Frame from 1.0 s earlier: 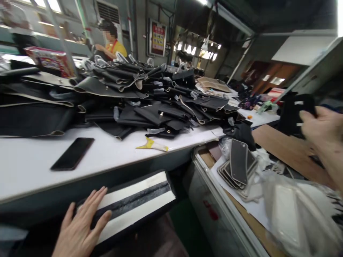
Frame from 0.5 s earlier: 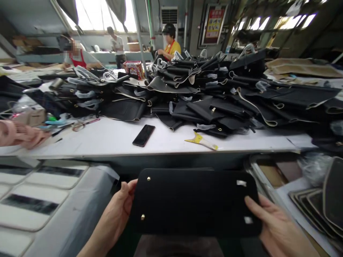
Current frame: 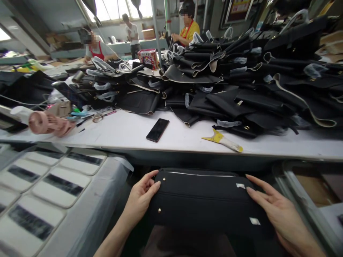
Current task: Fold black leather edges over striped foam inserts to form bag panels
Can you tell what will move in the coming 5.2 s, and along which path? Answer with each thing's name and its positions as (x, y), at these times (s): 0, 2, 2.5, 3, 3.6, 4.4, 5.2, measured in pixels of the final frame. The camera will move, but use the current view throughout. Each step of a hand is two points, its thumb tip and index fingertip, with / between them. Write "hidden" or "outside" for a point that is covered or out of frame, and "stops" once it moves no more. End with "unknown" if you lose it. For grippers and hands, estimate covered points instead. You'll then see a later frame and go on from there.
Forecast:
black leather base panel with metal studs: (206, 202) (196, 192) (204, 194) (201, 193) (196, 193) (205, 197) (196, 196)
left hand: (159, 182)/(159, 173) (163, 177)/(158, 171) (161, 175)/(160, 170) (160, 175)/(160, 170) (163, 192)/(154, 195) (155, 203)/(149, 214) (159, 208)/(152, 216)
right hand: (248, 189)/(247, 178) (239, 178)/(236, 173) unknown

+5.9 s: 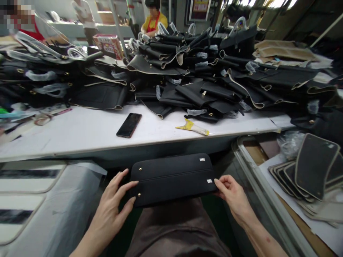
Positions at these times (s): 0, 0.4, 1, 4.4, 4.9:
black leather base panel with metal studs: (173, 178) (177, 177) (169, 179) hidden outside
left hand: (134, 197)/(135, 186) (161, 184)/(153, 177) (165, 182)/(161, 159) unknown
right hand: (216, 179)/(219, 183) (215, 180)/(213, 178) (170, 169)/(170, 153) unknown

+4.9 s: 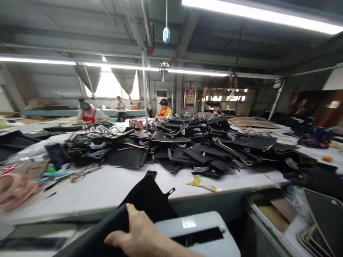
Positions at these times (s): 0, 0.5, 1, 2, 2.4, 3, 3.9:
black leather base panel with metal studs: (94, 239) outside outside outside outside outside outside
black leather bag body: (147, 200) outside outside (118, 255) outside outside outside
right hand: (100, 250)/(120, 216) (112, 256)/outside outside outside outside outside outside

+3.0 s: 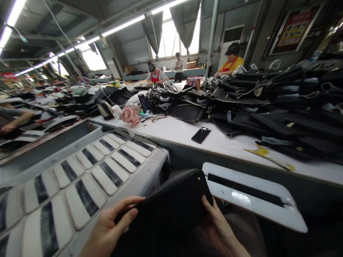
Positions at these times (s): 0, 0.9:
black leather base panel with metal studs: (163, 218) (170, 204)
black leather bag body: (174, 178) (181, 161)
left hand: (137, 212)/(139, 200) (159, 178)/(158, 178)
right hand: (205, 196)/(200, 188) (186, 178)/(183, 184)

